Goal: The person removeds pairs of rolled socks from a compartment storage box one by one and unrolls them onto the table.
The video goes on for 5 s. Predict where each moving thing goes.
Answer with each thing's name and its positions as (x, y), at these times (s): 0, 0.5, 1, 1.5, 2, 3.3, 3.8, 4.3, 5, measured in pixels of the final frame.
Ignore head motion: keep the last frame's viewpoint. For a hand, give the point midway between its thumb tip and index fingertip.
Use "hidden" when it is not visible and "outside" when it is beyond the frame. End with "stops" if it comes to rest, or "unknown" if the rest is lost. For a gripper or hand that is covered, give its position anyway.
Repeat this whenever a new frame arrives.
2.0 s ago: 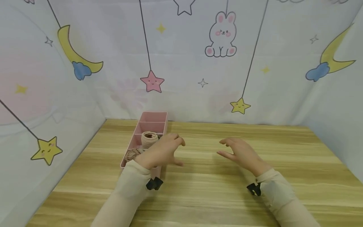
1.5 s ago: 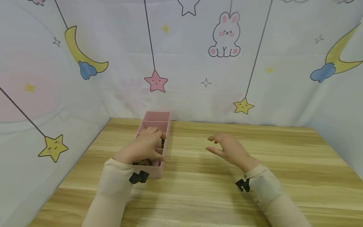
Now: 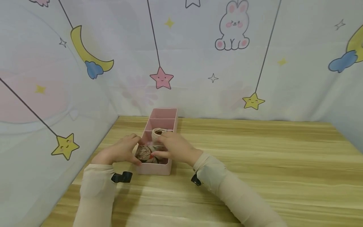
argyle sock: (146, 154) (144, 151) (144, 151) (147, 148) (156, 146) (193, 167) (197, 166) (204, 164) (208, 163)
left hand: (141, 154) (142, 154) (141, 154) (143, 153) (148, 150) (178, 152) (191, 163) (196, 164) (203, 156)
right hand: (152, 149) (142, 151) (144, 151) (146, 144) (156, 137) (194, 156) (201, 157) (208, 157) (210, 156)

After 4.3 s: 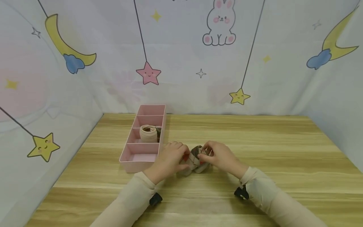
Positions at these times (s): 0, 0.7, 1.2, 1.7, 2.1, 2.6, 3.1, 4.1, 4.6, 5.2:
left hand: (186, 160) (192, 152) (190, 156) (186, 158) (182, 158) (183, 167) (186, 172) stops
right hand: (197, 152) (200, 152) (198, 159) (194, 163) (194, 160) (195, 156) (194, 157) (191, 145) stops

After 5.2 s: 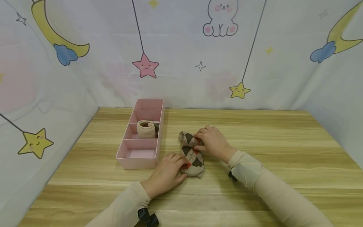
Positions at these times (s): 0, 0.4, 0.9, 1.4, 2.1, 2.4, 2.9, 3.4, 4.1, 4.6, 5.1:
right hand: (191, 142) (191, 141) (190, 138) (190, 134) (191, 132) (190, 134) (191, 133) (191, 131) (193, 126) stops

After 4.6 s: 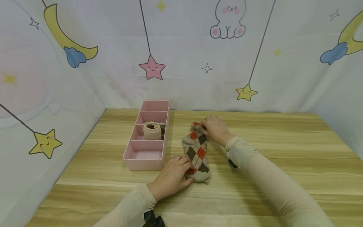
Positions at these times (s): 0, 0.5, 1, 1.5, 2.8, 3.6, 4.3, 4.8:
right hand: (199, 129) (199, 128) (199, 125) (200, 125) (200, 122) (201, 122) (201, 119) (201, 117)

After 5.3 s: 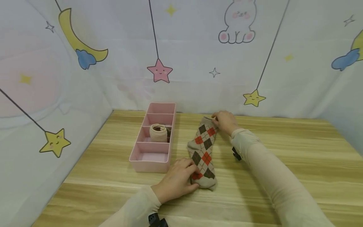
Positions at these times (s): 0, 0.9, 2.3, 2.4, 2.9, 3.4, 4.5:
argyle sock: (202, 153) (202, 154) (209, 147) (211, 146) (223, 148) (251, 154) (244, 156)
left hand: (196, 179) (192, 181) (191, 173) (192, 172) (200, 173) (215, 176) (218, 184)
right hand: (208, 119) (212, 123) (209, 117) (210, 116) (217, 115) (229, 118) (230, 126)

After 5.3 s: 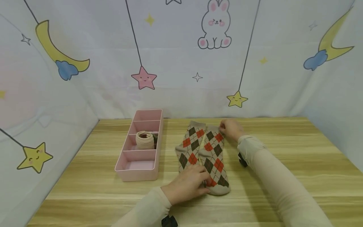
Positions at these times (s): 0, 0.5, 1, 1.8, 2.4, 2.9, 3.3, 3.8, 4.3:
argyle sock: (213, 158) (214, 144) stops
left hand: (206, 186) (200, 178) (180, 166) (133, 159) (128, 159) stops
right hand: (216, 129) (217, 126) (213, 119) (175, 125) (142, 136) (140, 140) (142, 139) (141, 136) (141, 131)

